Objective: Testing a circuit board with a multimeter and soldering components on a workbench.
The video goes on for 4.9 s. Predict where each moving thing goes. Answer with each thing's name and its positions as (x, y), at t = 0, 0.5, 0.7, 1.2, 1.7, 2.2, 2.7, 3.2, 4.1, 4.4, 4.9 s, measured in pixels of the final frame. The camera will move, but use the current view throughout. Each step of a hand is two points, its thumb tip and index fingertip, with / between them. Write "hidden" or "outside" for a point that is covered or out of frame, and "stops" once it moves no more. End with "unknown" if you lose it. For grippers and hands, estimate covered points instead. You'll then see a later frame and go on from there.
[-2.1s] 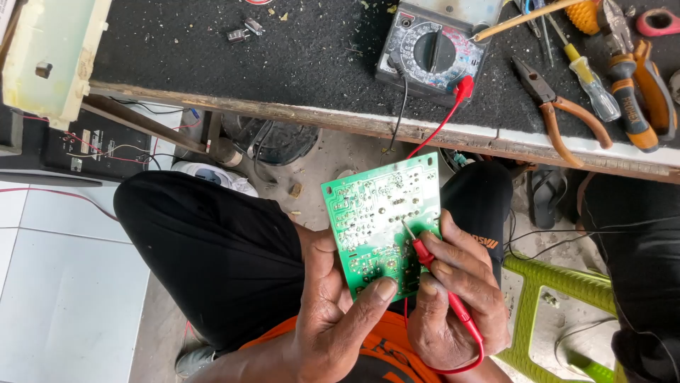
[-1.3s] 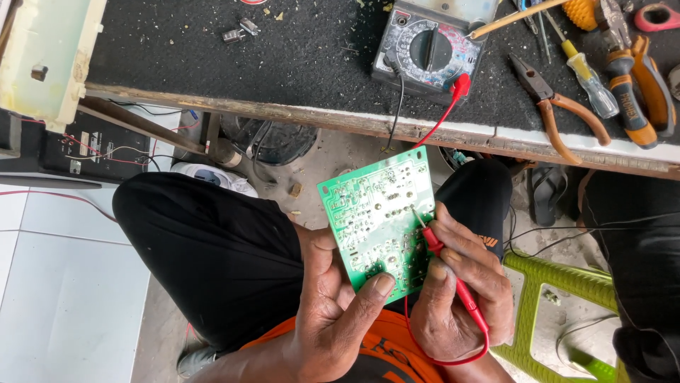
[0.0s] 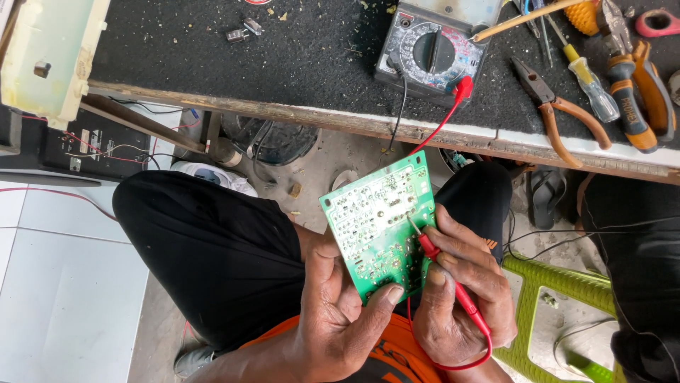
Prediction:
green circuit board: (381, 228) (383, 226) (384, 226) (386, 228) (384, 229) (385, 230) (387, 230) (396, 237) (404, 239) (379, 216) (312, 36)
red multimeter probe: (448, 273) (448, 276) (458, 270) (442, 280) (460, 280) (442, 281) (440, 280) (460, 279) (475, 268) (507, 263) (469, 264)
left hand: (397, 293)/(368, 216) (392, 295)/(369, 226) (395, 300)/(371, 230) (396, 299)/(374, 230) (383, 293)/(360, 233) (382, 286)/(363, 223) (380, 285)/(368, 224) (385, 284)/(373, 224) (392, 282)/(379, 231) (367, 251)/(358, 201) (317, 71)/(308, 22)
right hand: (438, 275)/(445, 264) (438, 277)/(444, 266) (450, 272)/(449, 259) (434, 289)/(441, 276) (448, 281)/(459, 271) (428, 284)/(436, 272) (428, 284)/(437, 272) (447, 282)/(458, 270) (467, 269)/(472, 258) (495, 267)/(507, 255) (451, 256)/(455, 252)

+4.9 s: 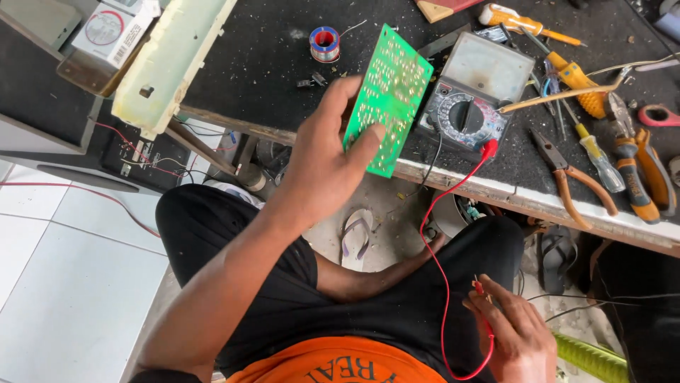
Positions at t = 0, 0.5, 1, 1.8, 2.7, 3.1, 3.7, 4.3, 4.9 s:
green circuit board: (388, 101) (399, 35) (422, 51) (411, 55) stops
red multimeter probe: (484, 309) (510, 346) (532, 379) (478, 350) stops
orange-handled needle-nose pliers: (562, 169) (562, 169) (562, 169) (561, 169) (593, 221) (588, 251) (422, 294) (433, 286) (450, 274)
small black capacitor: (305, 84) (305, 84) (305, 84) (304, 86) (305, 99) (321, 147) (352, 195) (369, 226) (388, 250)
left hand: (384, 125)/(377, 88) (391, 41)/(386, 19) (410, 68)/(407, 31) (306, 93)/(299, 82) (311, 107)/(303, 99) (328, 157)/(320, 143) (345, 211)/(357, 181) (367, 239)/(374, 217) (389, 258)/(407, 239)
right hand: (467, 299)/(471, 295) (493, 334)/(499, 332) (504, 359)/(496, 333) (583, 191)/(605, 171) (609, 182)/(625, 177) (611, 226)/(586, 243) (403, 299)/(418, 286) (407, 288)/(404, 288) (428, 277)/(445, 266)

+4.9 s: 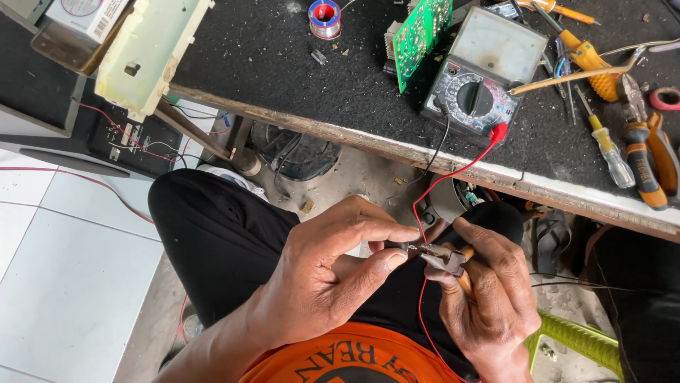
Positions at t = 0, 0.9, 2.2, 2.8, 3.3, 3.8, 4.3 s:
orange-handled needle-nose pliers: (459, 268) (457, 281) (469, 284) (471, 284) (471, 281) (473, 283) (464, 283)
small black capacitor: (397, 246) (405, 258) stops
left hand: (399, 254)/(418, 234) (405, 263)/(424, 246) (402, 265)/(415, 252) (401, 268)/(415, 249) (400, 269)/(413, 253) (396, 269)/(415, 250) (400, 262)/(411, 254)
right hand: (436, 271)/(453, 259) (443, 267)/(462, 284) (451, 286)/(469, 280) (458, 277)/(474, 282) (464, 281)/(474, 280) (456, 284)/(479, 283) (435, 284)/(464, 286)

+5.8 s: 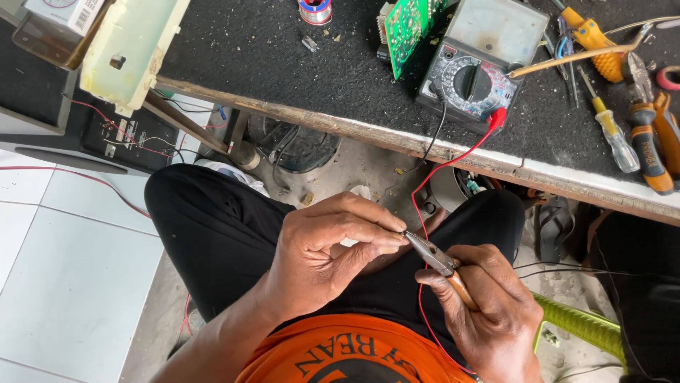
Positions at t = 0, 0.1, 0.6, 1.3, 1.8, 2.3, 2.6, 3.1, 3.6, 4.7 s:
orange-handled needle-nose pliers: (452, 271) (451, 272) (506, 265) (485, 266) (481, 266) (479, 267) (480, 268) (475, 270) (472, 270) (464, 271)
small black capacitor: (398, 235) (394, 238) (385, 233) (392, 244) (387, 246) (384, 245) (388, 238) (388, 235) (382, 236) (380, 239)
left hand: (385, 241)/(399, 244) (397, 249)/(398, 233) (381, 240)/(388, 229) (393, 251)/(394, 240) (390, 250)/(399, 241) (390, 250)/(396, 241) (381, 243)/(399, 219) (391, 255)/(397, 214) (381, 252)/(392, 208) (382, 246)/(391, 236)
right hand: (425, 278)/(444, 285) (425, 278)/(442, 284) (481, 260)/(473, 270) (470, 272)/(489, 255) (473, 259)/(488, 257) (471, 263)/(486, 263) (469, 265)/(488, 267) (443, 279)/(475, 277) (442, 275)/(476, 275) (440, 275)/(468, 276)

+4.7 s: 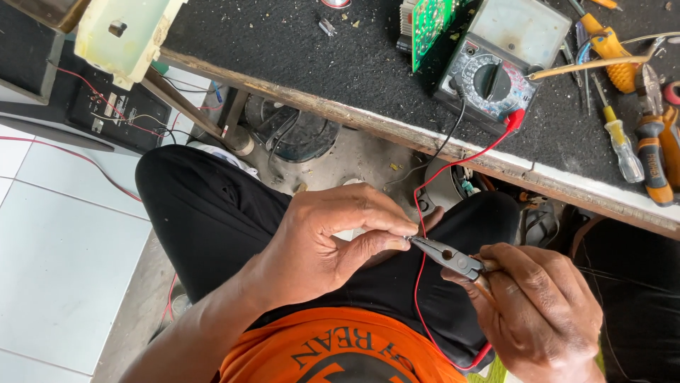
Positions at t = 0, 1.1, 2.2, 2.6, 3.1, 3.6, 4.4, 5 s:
orange-handled needle-nose pliers: (478, 271) (477, 271) (495, 269) (496, 265) (493, 270) (488, 270) stops
left hand: (404, 243)/(415, 232) (403, 244)/(412, 219) (391, 231)/(407, 214) (395, 235)/(410, 221) (396, 242)/(410, 228) (397, 241)/(411, 234) (399, 237)/(410, 237) (397, 246)/(412, 244)
right hand: (454, 274)/(482, 276) (465, 272)/(486, 276) (466, 266)/(498, 271) (484, 261)/(501, 256) (489, 263)/(502, 255) (486, 269)/(502, 270) (481, 267)/(497, 263) (453, 273)/(490, 272)

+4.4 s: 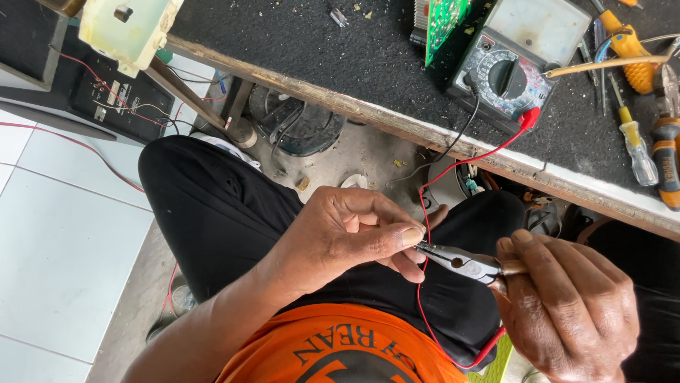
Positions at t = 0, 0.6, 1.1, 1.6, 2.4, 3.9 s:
small black capacitor: (412, 243) (417, 243) (412, 225) (413, 237) (410, 227) (408, 221)
left hand: (410, 236)/(420, 236) (409, 245)/(424, 243) (408, 241)/(423, 214) (417, 251)/(424, 233) (407, 233)/(416, 221) (414, 246)/(423, 200)
right hand: (492, 268)/(508, 265) (461, 273)/(500, 273) (465, 268)/(504, 268) (475, 300)/(468, 281) (463, 270)/(497, 274) (460, 270)/(496, 270)

